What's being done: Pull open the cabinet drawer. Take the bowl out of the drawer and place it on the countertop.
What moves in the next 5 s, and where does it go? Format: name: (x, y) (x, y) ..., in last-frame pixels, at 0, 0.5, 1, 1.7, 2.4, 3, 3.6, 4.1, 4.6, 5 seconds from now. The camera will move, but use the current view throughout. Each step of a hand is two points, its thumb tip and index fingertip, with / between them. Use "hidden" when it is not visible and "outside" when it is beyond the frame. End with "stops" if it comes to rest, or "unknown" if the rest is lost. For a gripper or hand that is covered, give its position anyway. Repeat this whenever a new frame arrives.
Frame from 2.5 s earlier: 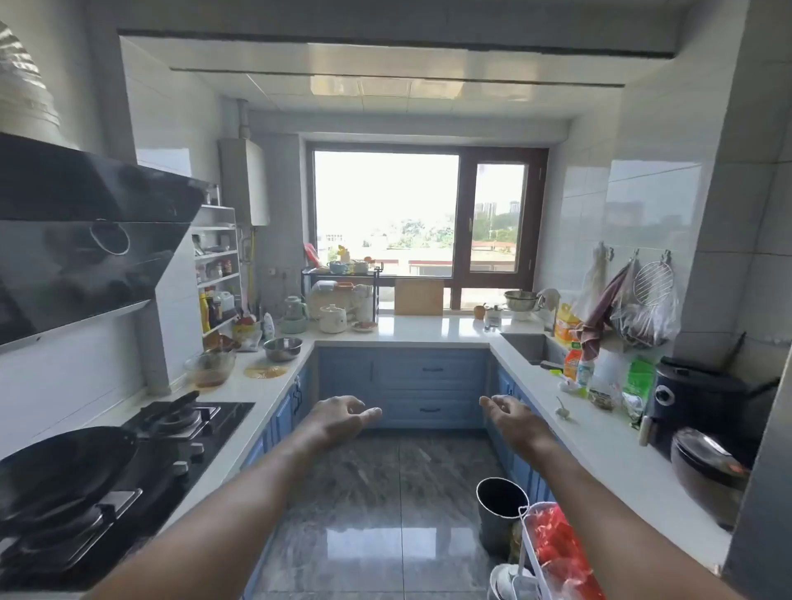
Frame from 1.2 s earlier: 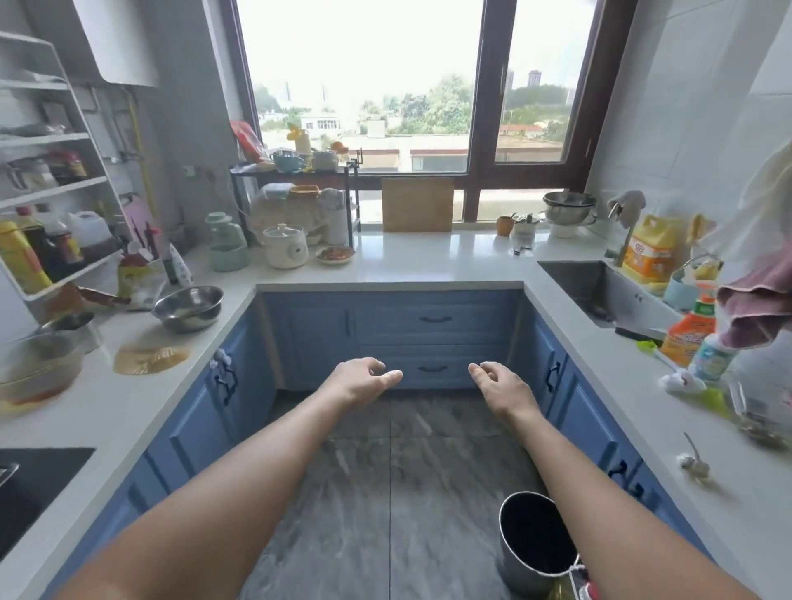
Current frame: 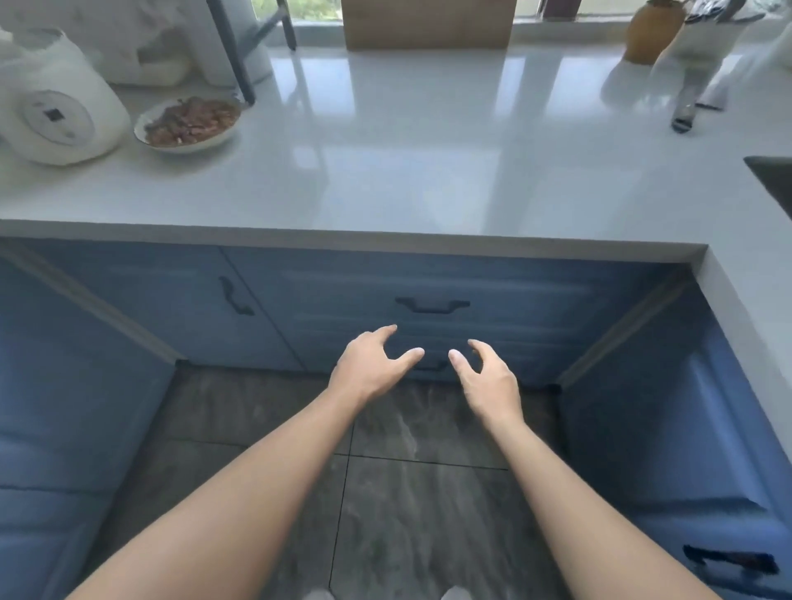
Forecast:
blue cabinet drawer with wire rack: (432, 301) (432, 301) (434, 298) (433, 333) (431, 403) (430, 445) (434, 470) stops
left hand: (422, 347)/(394, 324) (428, 308)/(405, 310) (422, 310)/(416, 321) (421, 353)/(410, 370) (416, 428)/(412, 448) (412, 475)/(405, 497) (393, 419)/(383, 427) (446, 310)/(414, 298) (450, 340)/(434, 302) (461, 340)/(436, 293)
right hand: (454, 348)/(470, 337) (443, 315)/(453, 317) (447, 311)/(445, 318) (447, 357)/(447, 370) (449, 432)/(447, 444) (450, 480)/(447, 494) (418, 395)/(424, 406) (473, 314)/(503, 306) (463, 323)/(483, 300) (456, 322)/(484, 297)

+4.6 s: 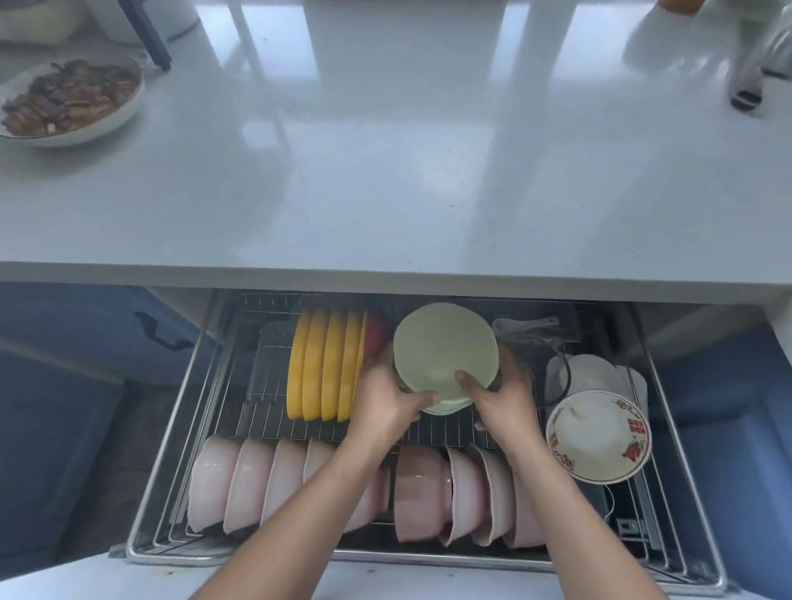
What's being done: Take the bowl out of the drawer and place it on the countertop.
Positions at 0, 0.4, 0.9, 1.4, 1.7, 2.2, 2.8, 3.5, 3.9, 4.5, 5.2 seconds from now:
pale green bowl: (445, 350) (446, 351) (433, 371) (261, 288) (268, 112) (358, 21) (351, 4) (343, 3) stops
left hand: (437, 401)/(416, 346) (451, 408)/(418, 340) (441, 447)/(391, 361) (272, 433)/(187, 278) (277, 224)/(197, 110) (357, 70)/(317, 22) (347, 24)/(319, 4) (337, 14)/outside (343, 147)/(314, 104) (447, 435)/(384, 356) (461, 406)/(406, 349)
right hand: (453, 375)/(480, 340) (444, 378)/(480, 338) (435, 404)/(477, 347) (232, 353)/(359, 237) (233, 126)/(349, 62) (349, 6)/outside outside outside (331, 99)/(383, 77) (455, 400)/(503, 368) (452, 376)/(479, 338)

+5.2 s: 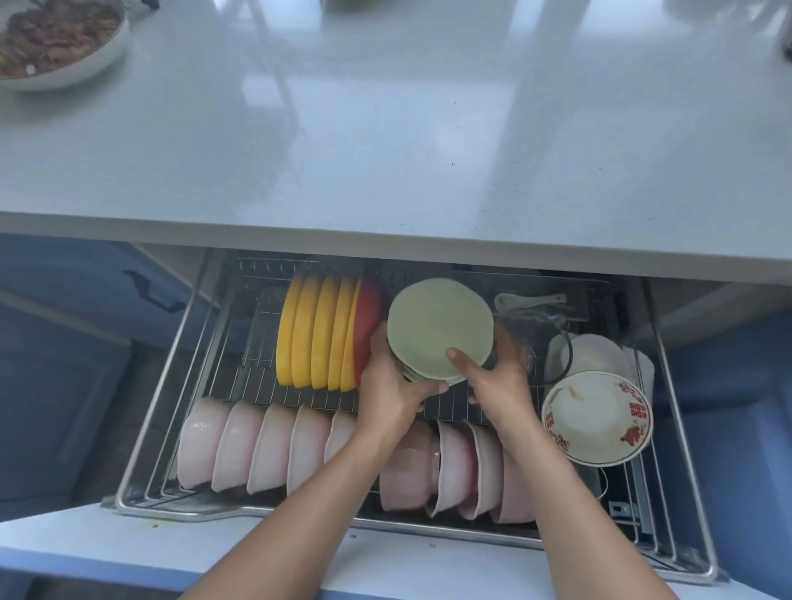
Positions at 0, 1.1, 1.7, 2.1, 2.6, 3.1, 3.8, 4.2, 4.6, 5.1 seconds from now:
pale green bowl: (441, 328) (385, 254) outside outside outside stops
pale green bowl: hidden (433, 342) (433, 342) (433, 342) (433, 342) (433, 342) (433, 342) (438, 332) (437, 334) (448, 333)
left hand: (453, 379)/(399, 319) (392, 386)/(282, 250) (532, 11)/outside outside outside outside (450, 399)/(392, 331) (457, 385)/(398, 322) (463, 380)/(403, 321) (475, 392)/(406, 320)
right hand: (445, 348)/(477, 310) (356, 322)/(480, 209) outside outside outside outside (462, 353)/(485, 326) (453, 343)/(484, 315) (452, 343)/(473, 311) (444, 353)/(481, 304)

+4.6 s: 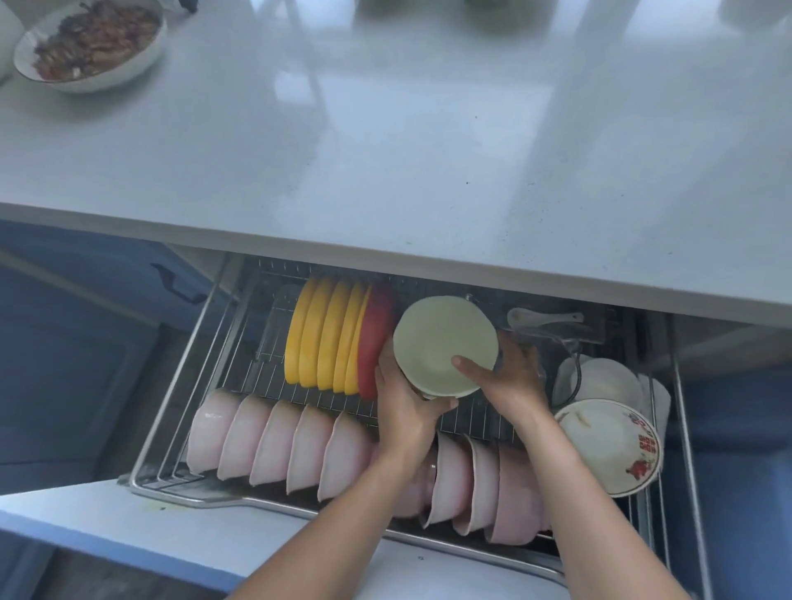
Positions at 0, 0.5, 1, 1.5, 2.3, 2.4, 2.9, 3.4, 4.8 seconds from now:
pale green bowl: (445, 345) (455, 348) (438, 308) (608, 38) outside outside outside outside outside
pale green bowl: hidden hidden (446, 371) (446, 371) hidden hidden hidden hidden (443, 349)
left hand: (465, 398)/(410, 333) (473, 414)/(410, 335) (428, 443)/(340, 293) (661, 84)/outside outside outside outside outside (471, 409)/(396, 366)
right hand: (457, 358)/(483, 327) (446, 371)/(488, 324) (404, 388)/(510, 272) outside outside outside outside outside (460, 349)/(485, 327)

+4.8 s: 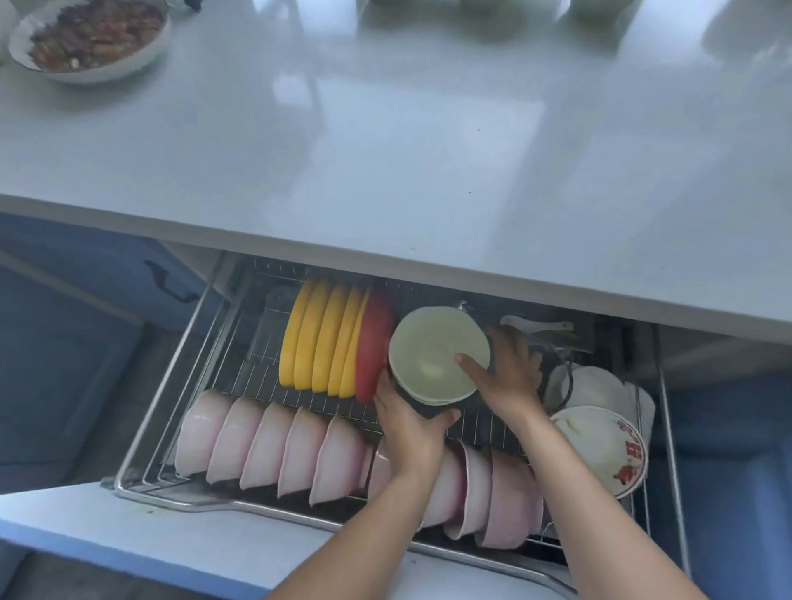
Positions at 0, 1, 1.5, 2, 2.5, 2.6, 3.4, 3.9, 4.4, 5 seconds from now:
pale green bowl: (439, 354) (443, 357) (428, 364) (307, 257) (342, 24) (355, 22) (373, 16) (365, 12) stops
left hand: (466, 413)/(392, 370) (473, 409)/(414, 362) (448, 438)/(379, 360) (298, 409)/(194, 237) (332, 94)/outside (346, 73)/outside (366, 45)/outside (349, 44)/outside (344, 222)/(329, 181) (474, 403)/(421, 372)
right hand: (456, 354)/(480, 333) (450, 370)/(470, 326) (435, 403)/(478, 334) (274, 398)/(405, 212) (327, 48)/outside (344, 37)/outside (372, 30)/outside (357, 21)/outside (377, 192)/(389, 176) (469, 368)/(492, 336)

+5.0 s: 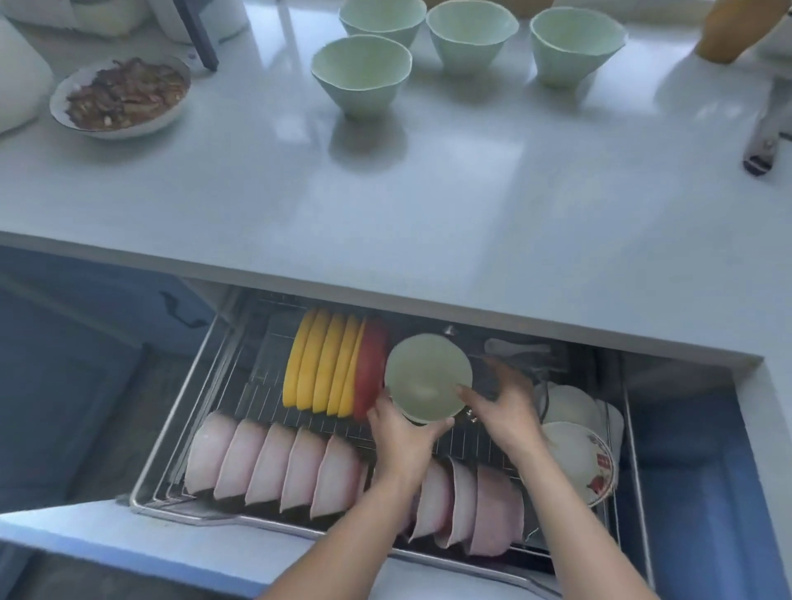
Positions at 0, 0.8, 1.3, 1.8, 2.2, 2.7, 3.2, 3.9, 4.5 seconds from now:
pale green bowl: (428, 376) (425, 379) (427, 377) (421, 382) (376, 384) (421, 209) (489, 99) (462, 97) (462, 84)
left hand: (459, 420)/(412, 392) (451, 423)/(397, 394) (456, 422)/(398, 389) (436, 443)/(388, 393) (370, 481)/(308, 400) (406, 286)/(337, 183) (491, 127)/(446, 69) (464, 127)/(428, 87) (456, 129)/(426, 100)
right hand: (455, 388)/(475, 359) (435, 387)/(458, 347) (440, 373)/(456, 349) (427, 410)/(454, 354) (369, 478)/(417, 362) (405, 271)/(494, 157) (497, 109)/(547, 57) (466, 115)/(504, 68) (462, 106)/(500, 65)

